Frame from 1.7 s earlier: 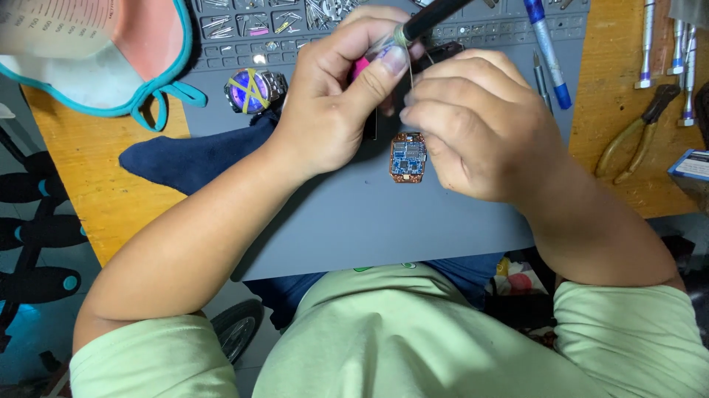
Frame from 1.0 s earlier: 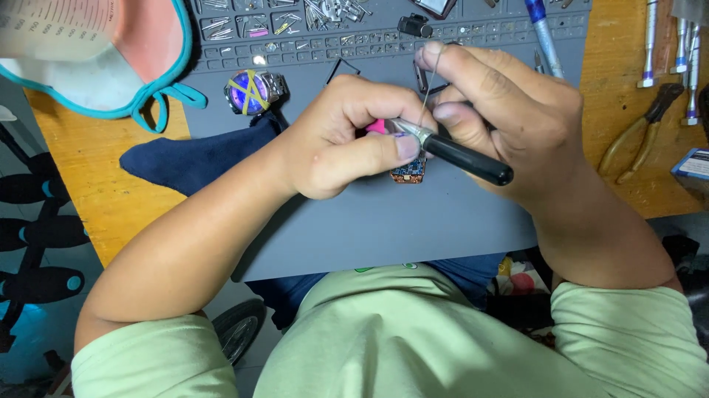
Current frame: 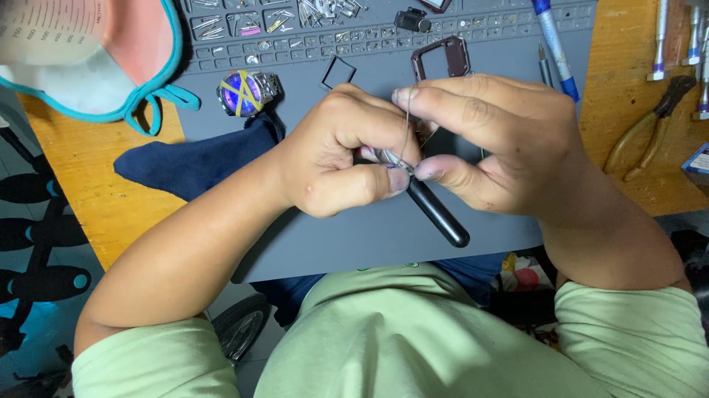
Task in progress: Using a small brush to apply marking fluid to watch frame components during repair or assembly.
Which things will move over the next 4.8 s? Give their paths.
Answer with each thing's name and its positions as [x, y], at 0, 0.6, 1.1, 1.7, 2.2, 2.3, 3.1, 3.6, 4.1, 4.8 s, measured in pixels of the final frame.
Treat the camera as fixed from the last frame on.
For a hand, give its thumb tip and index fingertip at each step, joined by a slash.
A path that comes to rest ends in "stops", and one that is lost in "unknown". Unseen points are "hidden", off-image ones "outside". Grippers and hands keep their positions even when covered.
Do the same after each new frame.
black-handled brush with pink bristles: [414, 185] [420, 174] [421, 73] [421, 73] [431, 73] [428, 77] [406, 125] [393, 52] [428, 66] [448, 88]
thin yellowish rubber band: [407, 127] [409, 118] [413, 63] [416, 101] [420, 78] [417, 79] [410, 76] [394, 86] [416, 86] [435, 92]
left hand: [408, 180]/[403, 182] [407, 164]/[402, 177] [394, 79]/[423, 90] [393, 75]/[412, 102] [402, 83]/[411, 93] [398, 87]/[408, 95] [385, 113]/[389, 140] [363, 56]/[391, 83] [402, 76]/[432, 68] [410, 99]/[442, 61]
right hand: [419, 169]/[411, 100] [413, 149]/[413, 91] [441, 83]/[428, 70] [418, 165]/[410, 124] [421, 145]/[416, 106] [415, 149]/[408, 102] [414, 104]/[404, 56] [386, 164]/[384, 115] [405, 151]/[402, 117] [415, 161]/[413, 138]

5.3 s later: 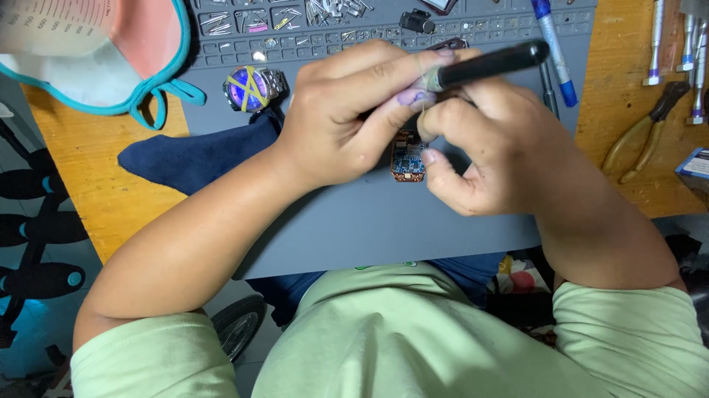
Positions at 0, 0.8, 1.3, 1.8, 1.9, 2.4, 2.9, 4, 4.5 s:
black-handled brush with pink bristles: [443, 77] [398, 26] [395, 46] [383, 91] [388, 101] [426, 97] [429, 86] [429, 53] [412, 59]
thin yellowish rubber band: [429, 93] [417, 73] [420, 84] [434, 86] [429, 69] [443, 79] [450, 93] [438, 84] [437, 121]
left hand: [413, 86]/[440, 53] [381, 29]/[404, 58] [375, 45]/[390, 85] [364, 81]/[381, 110] [366, 88]/[386, 113] [408, 91]/[421, 102] [412, 77]/[427, 91] [416, 66]/[414, 48] [418, 99]/[427, 80]
right hand: [432, 149]/[434, 131] [437, 151]/[440, 108] [448, 144]/[452, 125] [564, 66]/[523, 11] [629, 57]/outside [512, 118]/outside [496, 95]/outside [490, 188]/[517, 130] unknown

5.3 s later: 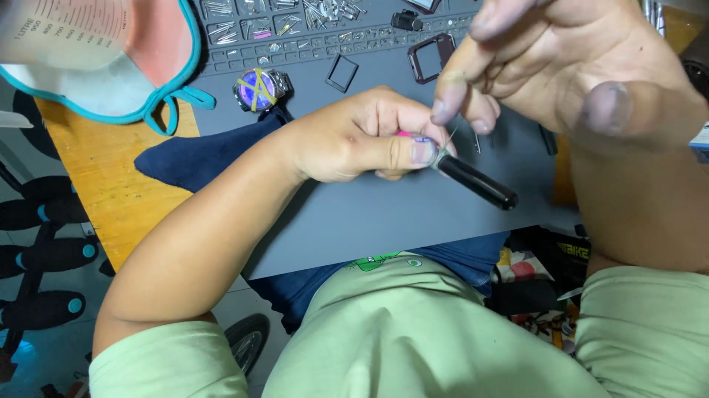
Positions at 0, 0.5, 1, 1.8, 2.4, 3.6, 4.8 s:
black-handled brush with pink bristles: [444, 163] [437, 89] [441, 77] [422, 44] [422, 48] [423, 45] [425, 64]
thin yellowish rubber band: [450, 137] [447, 71] [448, 59] [413, 78] [415, 72] [423, 68] [427, 82]
left hand: [429, 155]/[446, 169] [423, 95]/[434, 114] [433, 80]/[447, 77] [403, 65]/[410, 35] [407, 58]/[426, 42] [404, 46]/[427, 69] [408, 69]/[417, 77]
right hand: [591, 104]/[476, 41] [464, 80]/outside [452, 87]/outside [449, 137]/[428, 150] [432, 89]/[430, 96] [442, 101]/[440, 102] [490, 63]/outside

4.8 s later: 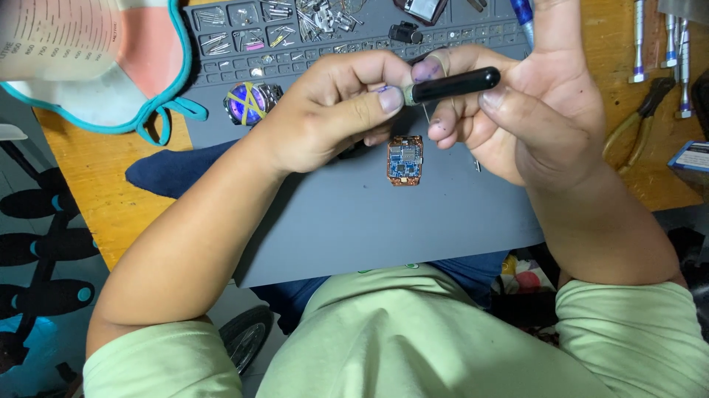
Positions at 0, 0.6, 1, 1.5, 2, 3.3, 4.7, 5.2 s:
black-handled brush with pink bristles: [417, 93] [420, 108] [415, 111] [410, 105] [403, 97] [421, 100] [422, 99] [411, 77]
thin yellowish rubber band: [423, 105] [437, 120] [430, 109] [425, 99] [417, 97] [414, 105] [413, 100] [428, 96]
left hand: [398, 100]/[410, 104] [415, 112]/[426, 104] [410, 118]/[423, 106] [404, 110]/[420, 98] [390, 101]/[415, 82] [419, 135]/[426, 100] [424, 117]/[426, 94] [410, 88]/[424, 70]
right hand: [489, 91]/outside [501, 99]/outside [485, 115]/outside [494, 132]/[517, 29] [461, 124]/[455, 93] [435, 106]/[455, 99] [435, 103]/[450, 88] [450, 123]/[447, 107]

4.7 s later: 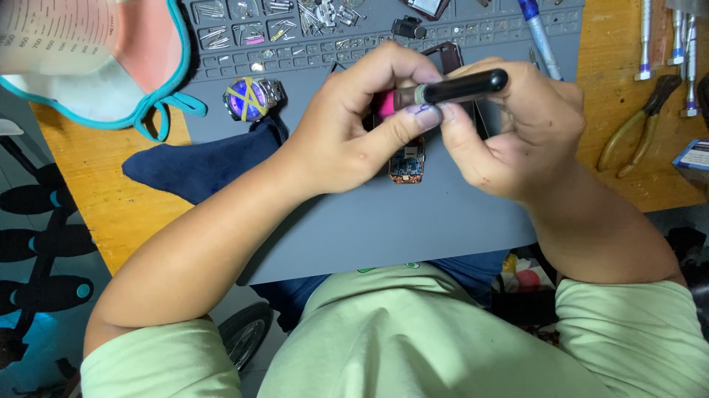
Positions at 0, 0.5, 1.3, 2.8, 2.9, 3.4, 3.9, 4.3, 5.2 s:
black-handled brush with pink bristles: [429, 94] [418, 71] [433, 90] [405, 61] [410, 61] [414, 62] [409, 78] [414, 83] [416, 98]
thin yellowish rubber band: [420, 95] [436, 91] [453, 104] [419, 65] [425, 66] [444, 64] [427, 84] [439, 82] [435, 91]
left hand: [431, 113]/[433, 89] [418, 82]/[432, 64] [424, 105]/[441, 84] [400, 64]/[416, 42] [403, 68]/[419, 45] [412, 72]/[428, 37] [403, 81]/[397, 63] [420, 84]/[392, 74] [420, 107]/[397, 107]
right hand: [442, 98]/[458, 83] [458, 119]/[455, 103] [485, 111]/[537, 33] [543, 122]/outside [571, 115]/outside [581, 104]/outside [532, 113]/outside [514, 98]/outside [448, 75]/[493, 60]

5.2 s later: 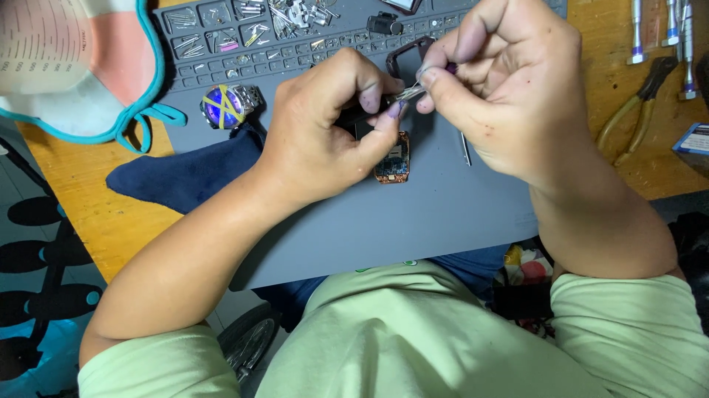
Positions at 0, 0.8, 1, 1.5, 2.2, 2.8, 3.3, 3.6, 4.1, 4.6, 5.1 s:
black-handled brush with pink bristles: [388, 99] [381, 93] [379, 83] [399, 94] [381, 182] [405, 81] [395, 73] [384, 67] [395, 76] [402, 111] [418, 107]
thin yellowish rubber band: [411, 91] [410, 85] [401, 89] [408, 108] [407, 176] [408, 92] [400, 84] [397, 83] [409, 91] [396, 110] hidden
left hand: [394, 108]/[368, 110] [390, 95]/[355, 101] [384, 88]/[360, 92] [392, 105]/[387, 97] [384, 193]/[390, 137] [406, 116]/[422, 76] [397, 97]/[416, 70] [386, 91]/[406, 62] [390, 95]/[415, 65] [391, 115]/[423, 95] [372, 114]/[411, 83]
right hand: [423, 73]/[467, 55] [442, 64]/[480, 90] [416, 89]/[456, 129] [426, 112]/[486, 142] [420, 152]/[476, 151] [424, 89]/[443, 121] [419, 98]/[419, 82] [411, 92]/[438, 77] [414, 100]/[438, 110] [462, 78]/[436, 104] [503, 120]/[436, 77]

